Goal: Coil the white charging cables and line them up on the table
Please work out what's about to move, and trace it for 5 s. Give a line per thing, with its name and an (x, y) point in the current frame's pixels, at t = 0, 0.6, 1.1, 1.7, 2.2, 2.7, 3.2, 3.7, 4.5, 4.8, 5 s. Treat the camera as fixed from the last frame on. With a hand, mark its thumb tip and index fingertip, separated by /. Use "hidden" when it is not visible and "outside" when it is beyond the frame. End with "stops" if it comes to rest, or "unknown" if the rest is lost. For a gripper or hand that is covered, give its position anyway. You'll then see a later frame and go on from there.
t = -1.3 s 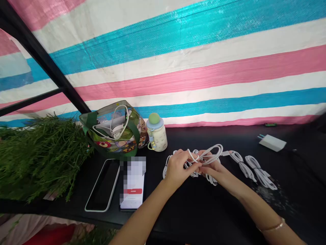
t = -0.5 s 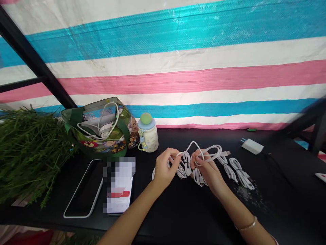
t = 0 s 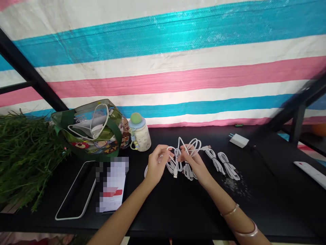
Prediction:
white charging cable: (187, 150) (184, 151) (183, 152) (183, 153) (180, 156) (181, 159) (181, 161) (181, 161) (184, 169) (185, 168) (182, 164)
left hand: (173, 149)/(171, 151) (177, 151)/(173, 151) (178, 154)/(172, 149) (176, 155)/(176, 147) (175, 155)/(175, 151) (178, 158)/(176, 162) (181, 162)/(183, 165) (181, 160)/(179, 165) (183, 177)/(182, 179) (187, 174)/(185, 174) (183, 165)/(178, 172)
right hand: (182, 150)/(179, 149) (180, 152)/(176, 152) (180, 151)/(174, 149) (180, 152)/(172, 148) (174, 159)/(171, 157) (180, 161)/(173, 151) (181, 163)/(171, 153) (177, 164)/(173, 159) (180, 167)/(172, 160) (182, 169)/(172, 158) (181, 166)/(172, 158)

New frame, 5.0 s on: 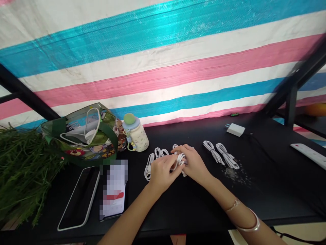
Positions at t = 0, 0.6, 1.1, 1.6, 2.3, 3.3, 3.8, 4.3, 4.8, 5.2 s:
white charging cable: (180, 161) (182, 156) (186, 152) (185, 153) (181, 157) (180, 158) (181, 158) (183, 157) (194, 149) (194, 149)
left hand: (181, 161)/(177, 168) (177, 157)/(178, 156) (181, 161)/(183, 158) (183, 161)/(176, 159) (174, 156)/(173, 154) (181, 158)/(176, 154) (180, 158)/(178, 156) (171, 153)/(177, 152) (171, 158)/(181, 158) (176, 157)/(179, 159)
right hand: (180, 162)/(170, 156) (175, 159)/(175, 157) (175, 157)/(177, 152) (173, 158)/(180, 156) (174, 169)/(173, 163) (172, 166)/(169, 154) (173, 166)/(169, 156) (171, 158)/(175, 159) (179, 148)/(182, 151) (179, 149)/(182, 149)

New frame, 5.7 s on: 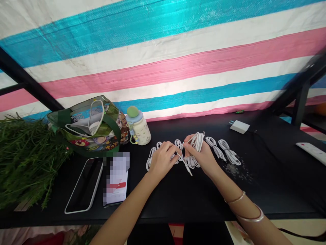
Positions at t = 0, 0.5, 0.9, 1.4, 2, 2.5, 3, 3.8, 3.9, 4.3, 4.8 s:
white charging cable: (196, 144) (196, 143) (193, 143) (190, 144) (190, 145) (187, 146) (186, 147) (185, 149) (184, 149) (182, 151) (182, 151)
left hand: (178, 151)/(180, 154) (180, 150)/(182, 154) (177, 151)/(180, 148) (184, 158)/(182, 152) (184, 157)/(181, 150) (187, 162)/(183, 149) (181, 156)/(182, 150) (184, 149)/(185, 148) (184, 150)/(183, 151) (186, 152)/(175, 157) (184, 152)/(186, 159)
right hand: (181, 142)/(184, 142) (181, 141)/(184, 141) (181, 143)/(182, 141) (180, 144)/(176, 141) (185, 139)/(176, 139) (179, 147)/(175, 143) (176, 147)/(175, 146) (175, 152)/(173, 151) (176, 153)/(173, 150) (173, 157)/(171, 148) (177, 155)/(170, 148)

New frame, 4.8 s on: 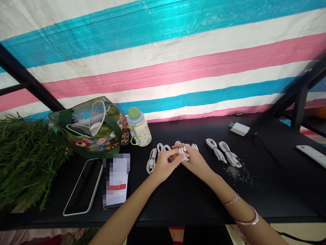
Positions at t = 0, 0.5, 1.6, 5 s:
right hand: (177, 157)/(171, 150) (178, 158)/(170, 151) (179, 157)/(170, 152) (184, 155)/(174, 152)

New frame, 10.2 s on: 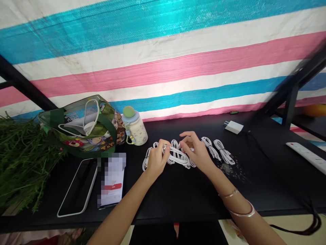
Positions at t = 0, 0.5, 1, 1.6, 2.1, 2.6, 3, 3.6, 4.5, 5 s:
white charging cable: (177, 154) (172, 151) (172, 151) (173, 151) (172, 151) (168, 147) (167, 146) (169, 148) (172, 148) (173, 148)
black twist tie: hidden (183, 138) (182, 136) (173, 142) (170, 145) (166, 146) (164, 146) (166, 147) (169, 148) (170, 147)
left hand: (168, 146)/(171, 148) (162, 143)/(165, 146) (162, 142)/(164, 145) (164, 139)/(164, 145) (165, 138)/(164, 144) (160, 135)/(159, 142) (157, 135)/(158, 142) (158, 139)/(159, 144) (161, 143)/(162, 144) (162, 142)/(163, 144)
right hand: (180, 141)/(179, 137) (182, 138)/(180, 138) (178, 132)/(182, 134) (171, 140)/(174, 143) (170, 143)/(170, 146) (167, 148)/(162, 142) (164, 153)/(162, 141) (161, 155)/(165, 143) (164, 152)/(169, 147) (164, 153)/(172, 146)

